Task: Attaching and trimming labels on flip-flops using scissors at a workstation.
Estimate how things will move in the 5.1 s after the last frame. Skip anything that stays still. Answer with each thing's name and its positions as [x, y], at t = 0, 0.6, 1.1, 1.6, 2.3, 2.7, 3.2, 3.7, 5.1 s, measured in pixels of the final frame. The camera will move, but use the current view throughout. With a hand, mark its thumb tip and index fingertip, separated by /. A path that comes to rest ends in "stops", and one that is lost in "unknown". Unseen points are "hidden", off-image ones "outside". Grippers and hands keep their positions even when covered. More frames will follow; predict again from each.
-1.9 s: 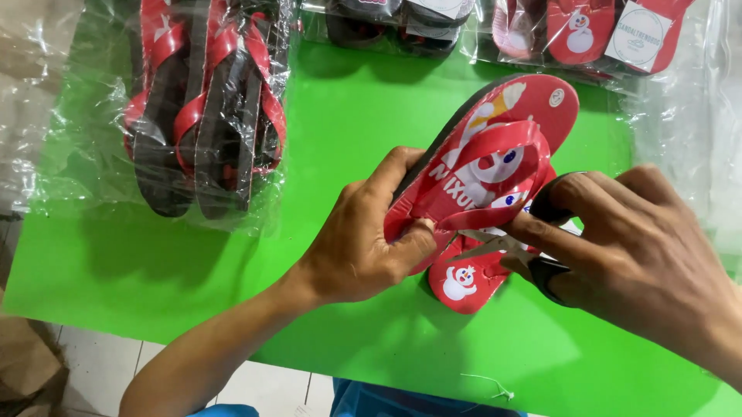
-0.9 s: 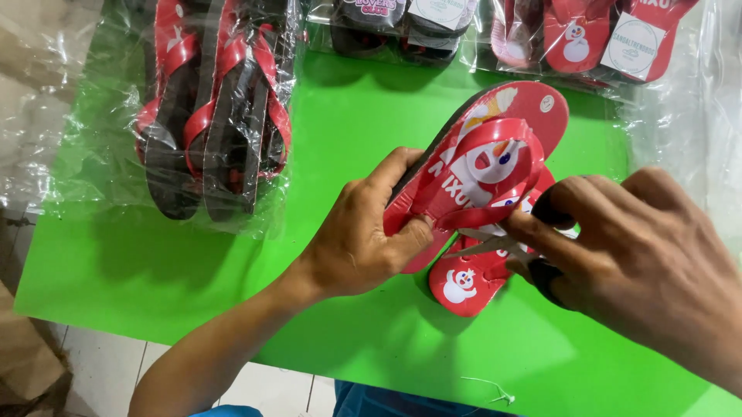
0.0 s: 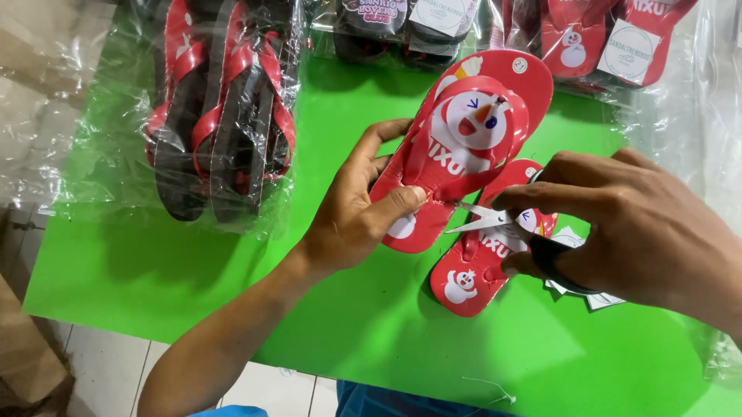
red snowman flip-flop with black sole: [461, 148] [464, 162] [476, 198] [467, 206] [481, 224] [473, 213] [478, 203] [504, 187] [511, 227]
black-handled scissors: [510, 222] [559, 172] [519, 189] [573, 104] [458, 143] [455, 150] [435, 168] stops
left hand: [423, 192]/[422, 138] [416, 182]/[428, 122] [391, 158]/[450, 181] [417, 186]/[419, 170] [409, 163]/[412, 180] [402, 154]/[405, 177] [433, 195]/[425, 178] [461, 244]/[460, 207] [486, 288]/[475, 288]
right hand: [510, 267]/[490, 204] [520, 194]/[546, 127] [495, 215]/[498, 165] [527, 162]/[521, 97] [483, 157]/[457, 138] [475, 170]/[471, 158] [499, 185]/[472, 152] [484, 226]/[479, 196] [508, 259]/[513, 237]

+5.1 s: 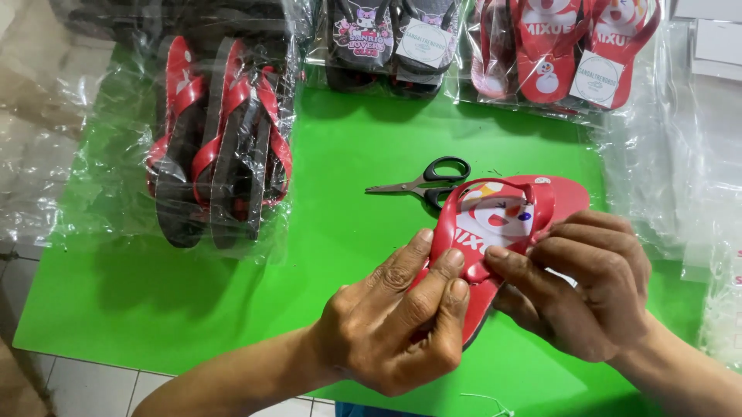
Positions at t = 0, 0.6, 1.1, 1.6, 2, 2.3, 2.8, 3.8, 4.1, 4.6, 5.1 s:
red snowman flip-flop with black sole: [489, 241] [483, 247] [481, 252] [496, 236] [498, 213] [508, 187] [440, 203] [487, 185] [490, 192] [506, 187] [387, 136]
left hand: [468, 299]/[458, 298] [467, 300]/[461, 300] [463, 308]/[461, 312] [479, 315]/[467, 315] [456, 313]/[457, 308] [478, 263]/[486, 278] [456, 249]/[462, 257] [454, 280]/[461, 258] [457, 289]/[464, 269] [450, 276]/[463, 264] [402, 205]/[401, 223]
right hand: [490, 271]/[493, 250] [492, 284]/[489, 255] [485, 300]/[481, 267] [485, 283]/[488, 260] [522, 274]/[548, 230] [513, 244]/[497, 213] [482, 248]/[449, 228] [465, 257]/[457, 235] [467, 252]/[464, 231] [468, 250]/[463, 234] [499, 180]/[467, 167]

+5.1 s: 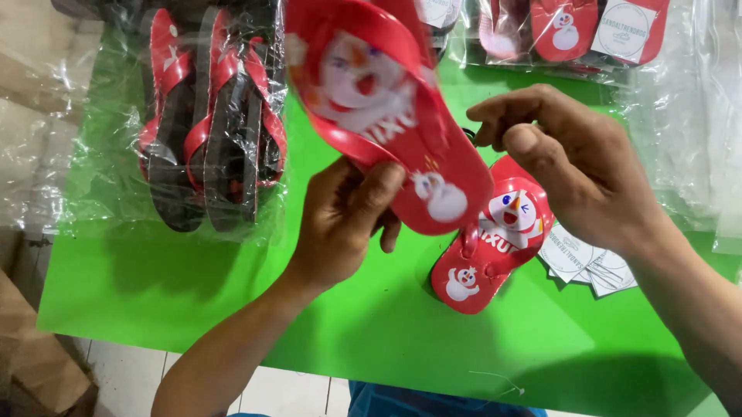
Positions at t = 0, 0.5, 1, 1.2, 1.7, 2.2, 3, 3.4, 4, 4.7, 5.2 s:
red snowman flip-flop with black sole: [383, 104] [360, 94] [359, 100] [388, 124] [405, 164] [408, 167] [409, 170] [406, 173] [407, 167] [407, 170] [392, 160]
black-handled scissors: [468, 134] [519, 104] [565, 77] [552, 223] [496, 235] [495, 235] [488, 239] [499, 238] [527, 230] [498, 241] [537, 242]
left hand: [401, 180]/[402, 200] [380, 164]/[389, 176] [395, 184]/[409, 177] [425, 202]/[439, 183] [436, 207]/[438, 231] [439, 210]/[443, 224] [439, 213]/[442, 240] [441, 214]/[446, 231] [443, 210]/[448, 226] [444, 219]/[448, 242] [430, 202]/[434, 217]
right hand: [509, 149]/[474, 136] [455, 188]/[426, 133] [548, 86]/[539, 40] [528, 226]/[531, 177] [490, 251]/[476, 233] [491, 248]/[483, 238] [484, 247]/[465, 238] [489, 251]/[490, 246] [509, 247]/[505, 233] [495, 249]/[492, 252] [509, 247]/[510, 240]

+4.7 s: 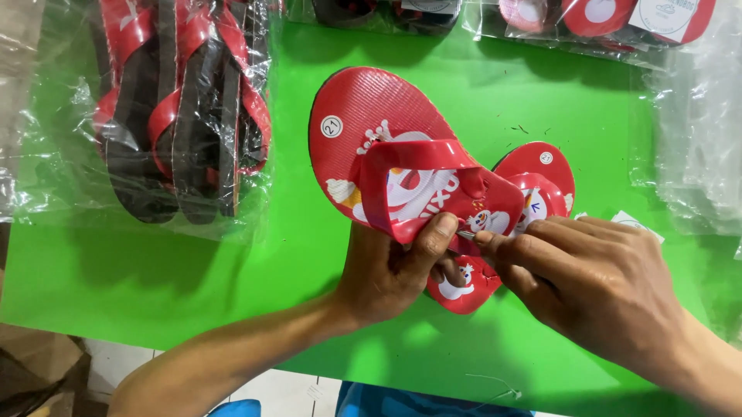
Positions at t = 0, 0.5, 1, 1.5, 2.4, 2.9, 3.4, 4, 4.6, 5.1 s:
red snowman flip-flop with black sole: [412, 166] [394, 154] [416, 167] [414, 150] [469, 132] [464, 123] [462, 132] [465, 132] [449, 133] [452, 149]
black-handled scissors: [510, 249] [560, 259] [517, 258] [569, 248] [596, 233] [574, 242] [575, 248] [579, 236] [571, 235] [582, 238]
left hand: [452, 225]/[454, 248] [438, 206]/[440, 220] [453, 224]/[461, 239] [454, 212]/[455, 238] [434, 198]/[380, 181] [457, 206]/[452, 195] [485, 199]/[481, 184] [482, 182]/[453, 207] [451, 193]/[372, 96] [431, 180]/[330, 81]
right hand: [506, 257]/[502, 259] [525, 262]/[528, 254] [507, 268]/[500, 261] [526, 263]/[528, 248] [558, 211]/[542, 171] [538, 221]/[560, 172] [536, 228]/[559, 182] [546, 206]/[544, 165] [542, 209]/[538, 163] [543, 215]/[532, 167]

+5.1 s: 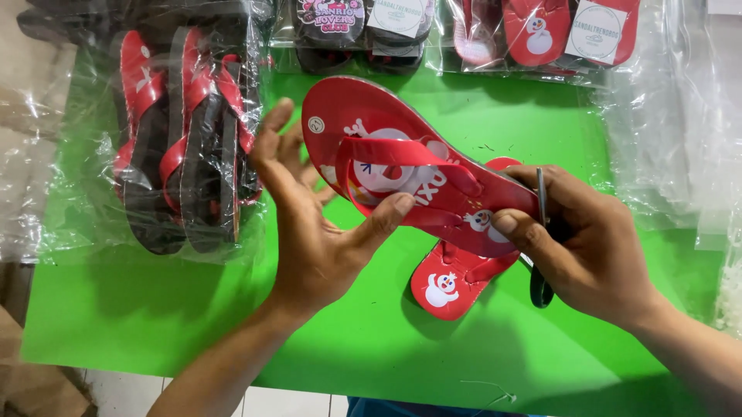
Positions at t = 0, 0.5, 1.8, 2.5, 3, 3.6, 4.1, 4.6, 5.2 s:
red snowman flip-flop with black sole: [417, 168] [404, 207] [408, 211] [409, 269] [401, 218] [405, 216] [398, 217] [391, 210] [422, 273]
black-handled scissors: [541, 237] [530, 257] [528, 249] [495, 194] [517, 188] [574, 192] [574, 191] [592, 176] [541, 193]
left hand: [399, 195]/[308, 121] [423, 226]/[436, 220] [428, 224]/[423, 223] [426, 225]/[461, 181] [374, 175]/[443, 183] [370, 209]/[377, 172] [359, 179]/[394, 214] [367, 210]/[416, 162] [415, 216]/[427, 266]
right hand: [504, 219]/[494, 179] [493, 247]/[498, 205] [486, 246]/[485, 203] [473, 221]/[438, 181] [490, 177]/[470, 158] [589, 193]/[576, 176] [595, 220]/[575, 167] [610, 211]/[592, 165] [501, 235]/[515, 167]

